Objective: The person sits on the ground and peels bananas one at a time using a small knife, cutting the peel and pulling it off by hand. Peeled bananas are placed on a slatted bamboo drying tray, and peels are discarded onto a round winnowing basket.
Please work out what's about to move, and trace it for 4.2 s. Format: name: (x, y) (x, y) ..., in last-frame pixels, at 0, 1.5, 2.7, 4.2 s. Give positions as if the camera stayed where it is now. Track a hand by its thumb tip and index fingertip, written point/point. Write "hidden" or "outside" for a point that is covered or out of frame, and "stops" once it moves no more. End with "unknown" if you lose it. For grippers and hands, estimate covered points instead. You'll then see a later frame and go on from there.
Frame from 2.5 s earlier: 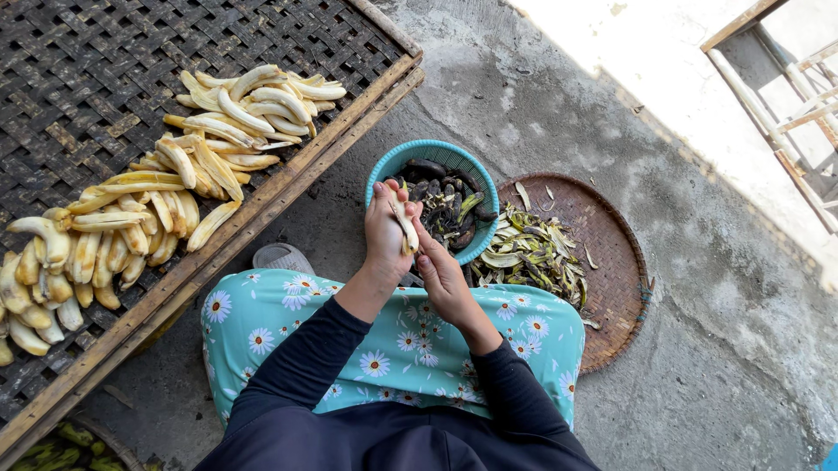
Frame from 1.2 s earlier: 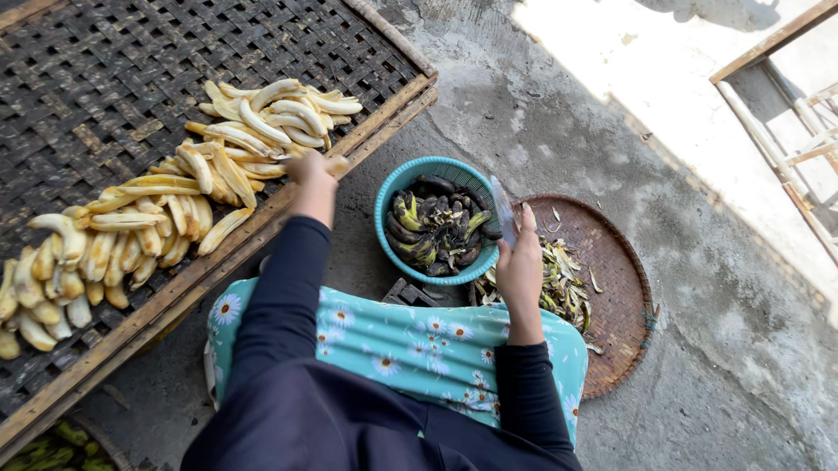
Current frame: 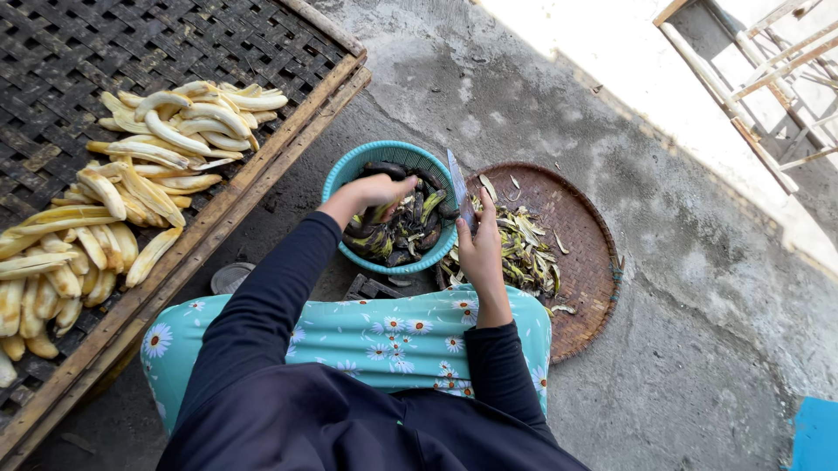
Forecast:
small knife: (463, 199) (516, 227) (445, 227) (514, 201)
banana with yellow-green skin: (390, 207) (395, 201) (389, 216) (411, 235)
left hand: (413, 185)/(399, 204) (398, 213)/(397, 185) (395, 223)/(391, 197) (403, 221)/(419, 211)
right hand: (460, 219)/(484, 188) (529, 209)/(523, 213) (454, 215)/(433, 209) (492, 208)/(506, 202)

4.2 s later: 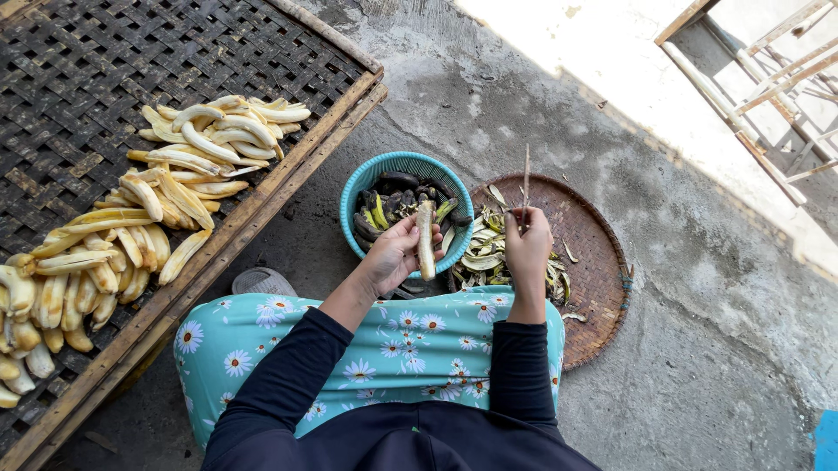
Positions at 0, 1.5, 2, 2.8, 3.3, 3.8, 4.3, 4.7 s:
small knife: (525, 207) (409, 261) (375, 256) (390, 247) (395, 238) (400, 229) (481, 199) (548, 218)
banana with yellow-green skin: (426, 239) (351, 216) (357, 217) (377, 226) (395, 236) (384, 231) (339, 201) (235, 122)
left hand: (419, 226)/(434, 217) (326, 187)/(341, 181) (329, 190)/(345, 181) (353, 192)/(369, 193) (368, 197)/(386, 199) (370, 198)/(393, 182) (332, 181)/(331, 186) (275, 122)/(227, 119)
right hand: (504, 213)/(517, 208) (411, 257)/(403, 224) (389, 272)/(379, 236) (398, 256)/(389, 224) (403, 244)/(394, 210) (399, 242)/(397, 202) (480, 220)/(500, 186) (541, 214)/(559, 201)

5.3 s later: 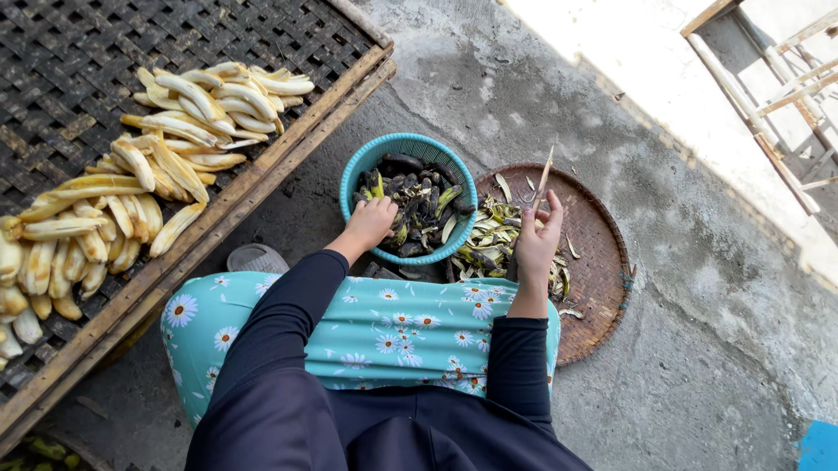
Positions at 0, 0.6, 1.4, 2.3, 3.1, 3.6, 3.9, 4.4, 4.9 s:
small knife: (536, 209) (517, 209) (424, 217) (521, 218) (454, 207) (457, 210) (504, 223) (445, 222) (522, 235)
small brownish banana: hidden hidden (404, 195) (414, 221) (423, 217) (418, 207) (359, 187) (420, 214) (364, 181)
left hand: (394, 229)/(394, 208) (398, 208)/(394, 199) (405, 200)/(408, 183) (407, 209)/(423, 212) (426, 222)/(430, 210) (423, 210)/(426, 200) (356, 176)/(354, 167) (425, 220)/(428, 203) (352, 174)/(350, 164)
right hand: (528, 210)/(550, 192) (511, 209)/(531, 191) (427, 230)/(430, 203) (520, 199)/(559, 193) (438, 213)/(436, 212) (438, 211)/(436, 208) (490, 209)/(496, 204) (426, 214)/(431, 205) (511, 213)/(522, 212)

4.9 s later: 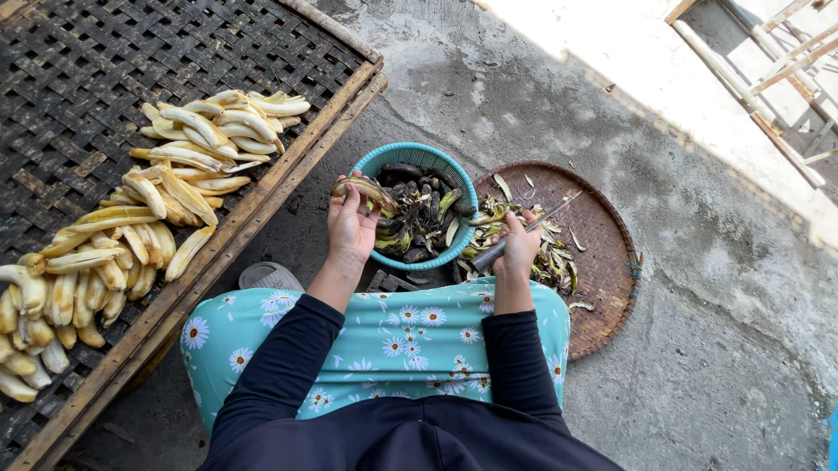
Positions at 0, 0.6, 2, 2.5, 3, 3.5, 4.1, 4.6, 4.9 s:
small knife: (524, 232) (433, 216) (397, 238) (395, 230) (428, 234) (460, 238) (524, 199) (527, 202) (511, 203)
small brownish banana: (365, 192) (412, 217) (377, 208) (383, 207) (396, 212) (409, 208) (185, 121) hidden hidden
left hand: (353, 186)/(350, 177) (410, 212)/(417, 204) (362, 186)/(382, 179) (375, 189)/(388, 182) (379, 195)/(399, 182) (416, 206)/(417, 198) (220, 114)/(161, 99) (386, 223)/(390, 214) (406, 219)/(392, 224)
right hand: (511, 212)/(522, 210) (430, 223)/(433, 214) (405, 246)/(400, 207) (405, 244)/(397, 207) (408, 233)/(403, 199) (434, 221)/(442, 184) (513, 207)/(548, 182) (519, 207)/(548, 188) (502, 208)/(527, 187)

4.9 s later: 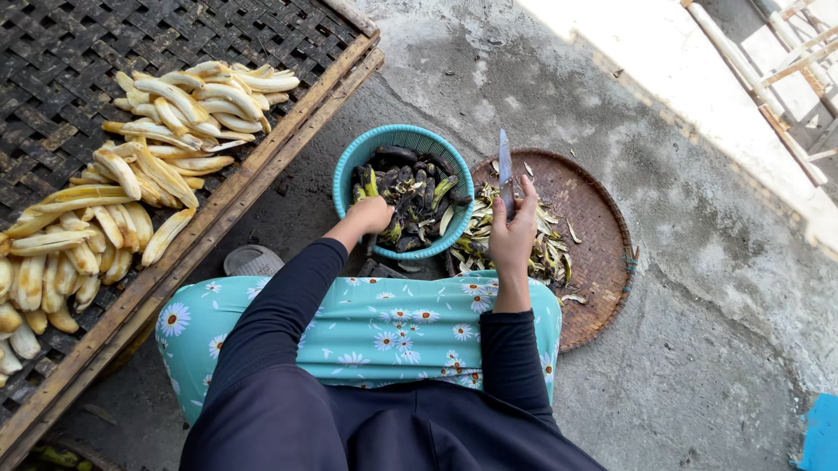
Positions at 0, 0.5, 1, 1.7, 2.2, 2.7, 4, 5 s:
small knife: (508, 194) (476, 190) (440, 196) (529, 242) (529, 210) (562, 223) (562, 231) (542, 219)
small blackened banana: hidden (386, 162) (447, 198) (480, 182) (522, 187) (548, 193) hidden hidden
left hand: (399, 205)/(385, 209) (384, 144)/(403, 156) (431, 183)/(438, 185) (484, 193)/(490, 189) (515, 193)/(516, 181) (547, 181)/(553, 171) (382, 206)/(376, 198) (388, 179)/(406, 192)
right hand: (499, 199)/(526, 178) (470, 202)/(489, 175) (439, 210)/(458, 186) (543, 199)/(538, 192) (532, 199)/(541, 177) (586, 209)/(562, 206) (592, 214)/(565, 216) (561, 201)/(547, 204)

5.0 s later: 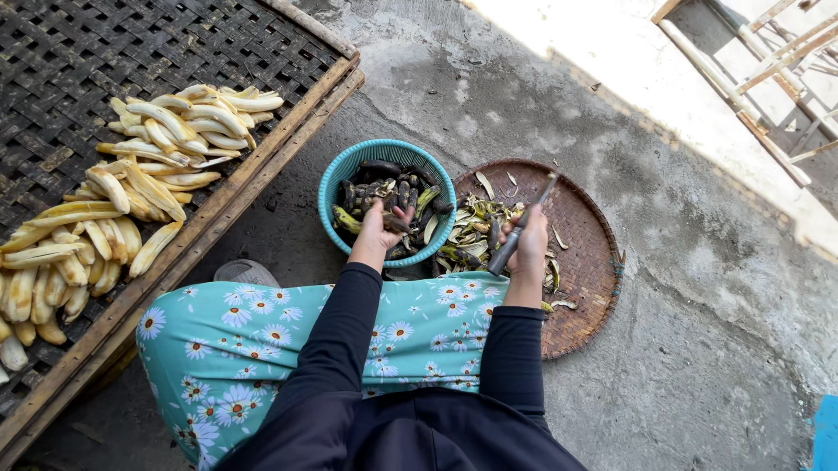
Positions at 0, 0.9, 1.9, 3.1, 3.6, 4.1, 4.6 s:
small knife: (522, 224) (391, 227) (423, 243) (494, 224) (409, 247) (406, 250) (495, 227)
dark-skinned banana: (392, 221) (389, 220) (377, 187) (370, 180) (399, 211) (404, 215) (407, 210)
left hand: (373, 192)/(391, 203) (369, 191)/(390, 199) (386, 202)/(391, 184) (363, 181)/(368, 161) (381, 192)/(406, 207) (388, 198)/(412, 211) (396, 206)/(413, 194)
right hand: (539, 205)/(526, 209) (389, 240)/(397, 211) (420, 232)/(423, 189) (497, 207)/(508, 197) (419, 262)/(408, 219) (418, 266)/(403, 228) (497, 210)/(499, 191)

